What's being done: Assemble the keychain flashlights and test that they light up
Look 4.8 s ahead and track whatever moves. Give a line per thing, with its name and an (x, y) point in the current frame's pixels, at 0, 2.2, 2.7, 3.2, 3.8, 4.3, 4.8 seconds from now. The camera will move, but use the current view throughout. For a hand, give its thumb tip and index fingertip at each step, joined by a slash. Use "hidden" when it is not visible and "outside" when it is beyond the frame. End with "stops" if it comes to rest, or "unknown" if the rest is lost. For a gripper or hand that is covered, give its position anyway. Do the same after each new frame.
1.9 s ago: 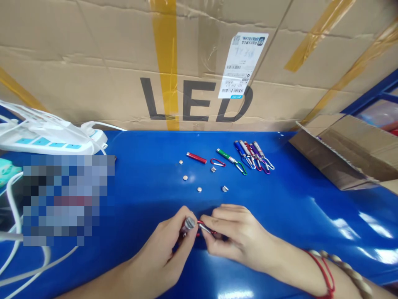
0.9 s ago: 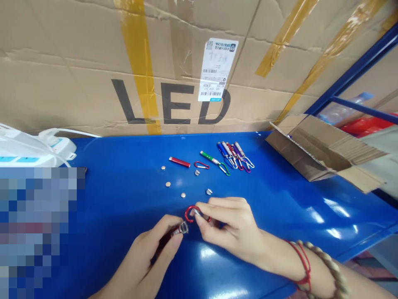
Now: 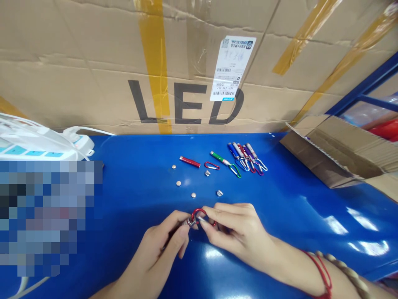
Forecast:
red keychain flashlight: (178, 228) (218, 158) (222, 152) stops
red carabiner clip: (201, 218) (235, 167) hidden hidden hidden (234, 166) (234, 166)
red keychain flashlight: (190, 162) (190, 162) (190, 162) (190, 162) (192, 164) (197, 207) (183, 219)
right hand: (203, 222)/(207, 232) (229, 165)/(225, 165) (232, 164)/(229, 162) (219, 167)/(214, 161) (196, 166)/(196, 164) (198, 213)/(193, 205) (196, 220)/(188, 203)

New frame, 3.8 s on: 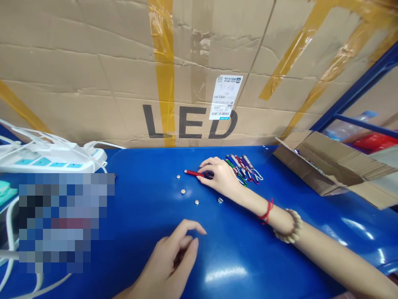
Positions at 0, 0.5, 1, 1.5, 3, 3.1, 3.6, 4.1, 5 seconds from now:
red keychain flashlight: (195, 174) (201, 208) (190, 221) (185, 226) (186, 228) (186, 228) (186, 227) (186, 223) (191, 226)
silver button battery: (197, 202) (197, 202) (197, 202) (196, 203) (199, 211) (199, 211) (200, 211) (200, 212) hidden
left hand: (200, 238)/(206, 240) (187, 221)/(184, 208) (192, 223)/(193, 232) (188, 223)/(179, 241) (189, 227)/(178, 247) (189, 227)/(178, 247) (189, 226)/(186, 245) (191, 223)/(197, 224) (194, 228)/(196, 243)
right hand: (199, 176)/(199, 174) (203, 214)/(199, 207) (202, 220)/(194, 206) (204, 203)/(196, 200) (206, 211)/(200, 209) (205, 211)/(200, 209) (204, 211)/(199, 208) (204, 209)/(200, 208) (209, 222)/(202, 222)

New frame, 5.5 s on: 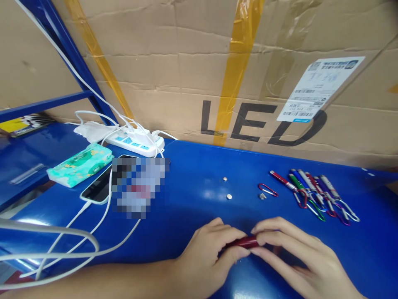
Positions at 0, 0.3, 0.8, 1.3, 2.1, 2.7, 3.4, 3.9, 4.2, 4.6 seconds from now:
red keychain flashlight: (243, 243) (236, 234) (235, 231) (232, 228) (238, 237) (238, 237) (238, 239) (239, 239) (237, 237) (238, 240)
silver button battery: (229, 197) (229, 197) (228, 197) (235, 207) (252, 230) (251, 230) hidden hidden hidden hidden
left hand: (244, 244)/(246, 263) (239, 239)/(238, 251) (234, 234)/(236, 249) (235, 230)/(240, 242) (242, 243)/(244, 254) (242, 244)/(244, 254) (242, 245)/(246, 253) (242, 246)/(248, 251) (242, 242)/(239, 253) (245, 247)/(237, 259)
right hand: (259, 244)/(255, 244) (255, 240)/(254, 223) (237, 231)/(226, 201) (254, 229)/(242, 218) (269, 244)/(255, 236) (272, 248)/(257, 237) (259, 242)/(252, 237) (254, 241)/(254, 239) (254, 238)/(250, 224) (250, 207)/(239, 197)

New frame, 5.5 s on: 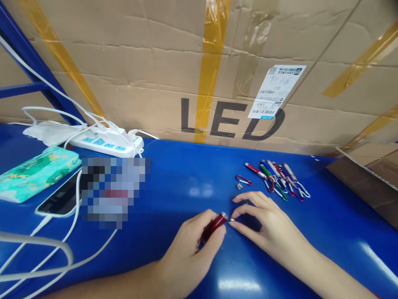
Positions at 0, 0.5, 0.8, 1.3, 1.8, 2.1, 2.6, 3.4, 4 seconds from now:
red keychain flashlight: (214, 226) (217, 228) (218, 229) (220, 233) (220, 234) (221, 232) stops
silver button battery: (232, 220) (236, 225) (236, 222) (236, 223) (239, 226) hidden hidden hidden hidden
silver flashlight end cap: (247, 204) (247, 204) (247, 204) (247, 204) (247, 204) (247, 204) (247, 204) (245, 205) (246, 214)
left hand: (225, 224)/(220, 243) (227, 225)/(222, 244) (227, 228)/(221, 246) (229, 233)/(224, 248) (231, 233)/(226, 247) (231, 233)/(226, 248) (232, 231)/(230, 247) (231, 233)/(229, 247) (234, 234)/(230, 246)
right hand: (233, 217)/(232, 218) (235, 224)/(235, 227) (236, 223)/(236, 223) (244, 229)/(237, 226) (241, 232)/(238, 229) (244, 227)/(241, 225) (244, 204)/(244, 198) (246, 210)/(244, 205) (247, 220)/(241, 212)

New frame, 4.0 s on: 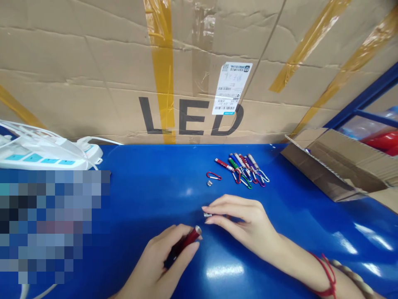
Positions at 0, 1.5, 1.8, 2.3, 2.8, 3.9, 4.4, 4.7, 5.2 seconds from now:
red keychain flashlight: (188, 239) (188, 245) (190, 247) (188, 244) (189, 243) (189, 248) stops
silver flashlight end cap: (208, 215) (206, 236) (207, 241) (205, 238) (206, 236) (205, 242) (204, 238) stops
left hand: (198, 239)/(197, 251) (196, 241)/(203, 246) (196, 245)/(201, 255) (195, 244)/(198, 251) (195, 240)/(202, 247) (195, 247)/(200, 254) (195, 246)/(197, 254) (195, 245)/(195, 257) (197, 241)/(197, 257)
right hand: (209, 221)/(203, 215) (203, 242)/(204, 235) (203, 249)/(204, 239) (199, 242)/(203, 236) (205, 247)/(206, 236) (201, 250)/(209, 244) (202, 245)/(205, 237) (202, 245)/(206, 237) (201, 243)/(202, 230)

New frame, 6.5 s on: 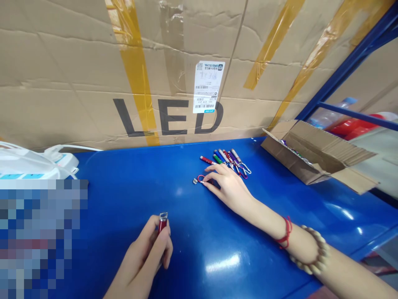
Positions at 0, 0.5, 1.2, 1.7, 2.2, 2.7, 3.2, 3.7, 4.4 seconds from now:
red keychain flashlight: (162, 228) (148, 233) (156, 238) (156, 241) (165, 250) (165, 249) (156, 238) (155, 236) (157, 242)
red carabiner clip: (203, 179) (182, 223) (178, 244) (182, 243) (187, 224) (181, 230) (180, 232) (181, 226) (180, 226)
silver flashlight end cap: (164, 217) (148, 214) (161, 221) (160, 225) (176, 236) (178, 238) (171, 228) (166, 224) (166, 229)
left hand: (168, 225)/(164, 252) (168, 222)/(158, 238) (169, 230)/(164, 247) (173, 233)/(166, 250) (179, 238)/(174, 254) (179, 240)/(172, 253) (170, 224)/(168, 238) (168, 220)/(172, 223) (175, 228)/(175, 242)
right hand: (205, 181)/(204, 182) (188, 226)/(182, 227) (178, 251)/(174, 236) (180, 243)/(181, 247) (188, 223)/(183, 230) (184, 231)/(178, 235) (181, 239)/(177, 241) (184, 230)/(175, 234) (178, 230)/(165, 220)

